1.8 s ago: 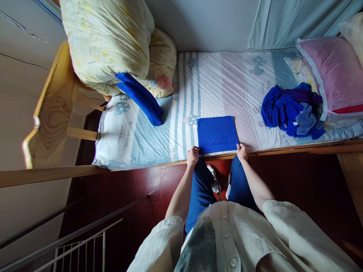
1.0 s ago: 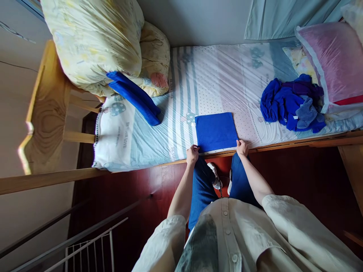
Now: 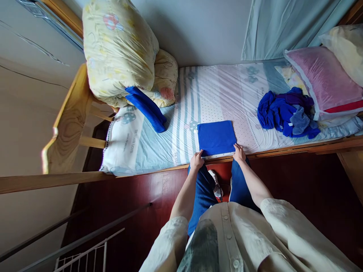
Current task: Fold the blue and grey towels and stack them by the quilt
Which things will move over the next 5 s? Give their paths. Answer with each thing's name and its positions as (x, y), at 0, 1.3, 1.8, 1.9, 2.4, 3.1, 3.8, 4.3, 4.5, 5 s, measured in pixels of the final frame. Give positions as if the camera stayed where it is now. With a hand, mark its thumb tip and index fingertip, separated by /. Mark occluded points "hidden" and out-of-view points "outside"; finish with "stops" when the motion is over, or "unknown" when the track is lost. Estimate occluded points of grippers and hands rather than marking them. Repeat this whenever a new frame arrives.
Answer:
left hand: (201, 159)/(203, 150) (199, 154)/(199, 153) (198, 154)/(198, 154) (197, 154)/(198, 154) (197, 154)/(197, 154) (196, 155)/(197, 154) (199, 154)/(200, 151) stops

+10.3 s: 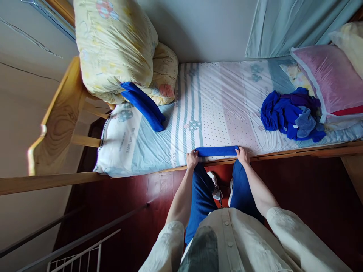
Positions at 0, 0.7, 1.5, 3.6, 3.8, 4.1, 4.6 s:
blue towel: (217, 151) (218, 151) (219, 150) (150, 119) (149, 118) (152, 119) (152, 118)
left hand: (196, 151)/(196, 149) (197, 150)/(197, 150) (203, 147)/(203, 152) (159, 133)/(152, 130) (159, 132)/(151, 128) (161, 133)/(153, 129) (163, 133)/(146, 130)
right hand: (236, 149)/(236, 149) (237, 149)/(237, 150) (239, 150)/(236, 147) (124, 121)/(128, 110) (126, 119)/(128, 108) (132, 121)/(133, 110) (139, 125)/(141, 106)

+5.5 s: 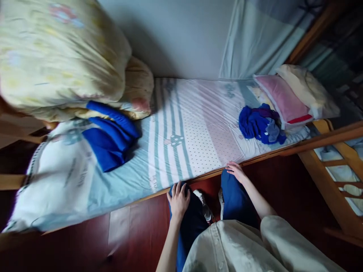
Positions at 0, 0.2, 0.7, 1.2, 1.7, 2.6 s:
blue towel: (248, 122) (248, 122) (248, 123) (249, 133) (241, 172) (253, 189)
left hand: (187, 189)/(187, 183) (188, 189)/(185, 184) (188, 186)/(186, 182) (190, 187)/(189, 183) (230, 192)/(230, 186) (222, 196)/(224, 191)
right hand: (228, 164)/(229, 163) (240, 152)/(240, 150) (248, 137)/(247, 134) (245, 152)/(245, 151) (248, 195)/(245, 187) (294, 187)/(283, 183)

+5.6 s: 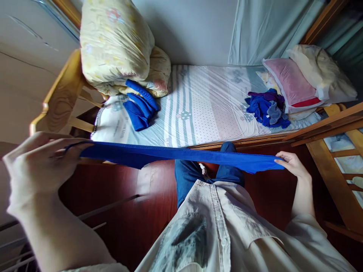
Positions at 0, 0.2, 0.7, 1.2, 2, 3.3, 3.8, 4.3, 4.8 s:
blue towel: (184, 155) (192, 156) (202, 141) (202, 147) (201, 107) (206, 134) (207, 139) stops
right hand: (272, 161)/(275, 160) (270, 155)/(275, 155) (271, 128)/(277, 132) (280, 142)/(277, 144) (256, 101)/(254, 101) (243, 133)/(241, 133) (196, 131)/(192, 124) (203, 129)/(199, 126) (232, 124)/(231, 120)

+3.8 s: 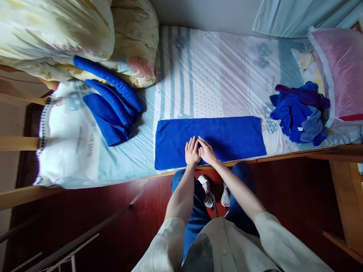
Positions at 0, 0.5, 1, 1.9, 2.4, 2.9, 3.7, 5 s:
left hand: (199, 147)/(199, 138) (199, 147)/(198, 138) (198, 147)/(197, 138) (197, 148)/(196, 138) (181, 148)/(179, 140) (159, 148)/(158, 139) (171, 122)/(160, 118) (211, 140)/(211, 131)
right hand: (201, 147)/(195, 136) (211, 144)/(206, 137) (251, 135)/(249, 128) (252, 135)/(254, 126) (251, 136)/(253, 127) (251, 136)/(253, 127) (251, 136)/(253, 127) (234, 133)/(232, 127)

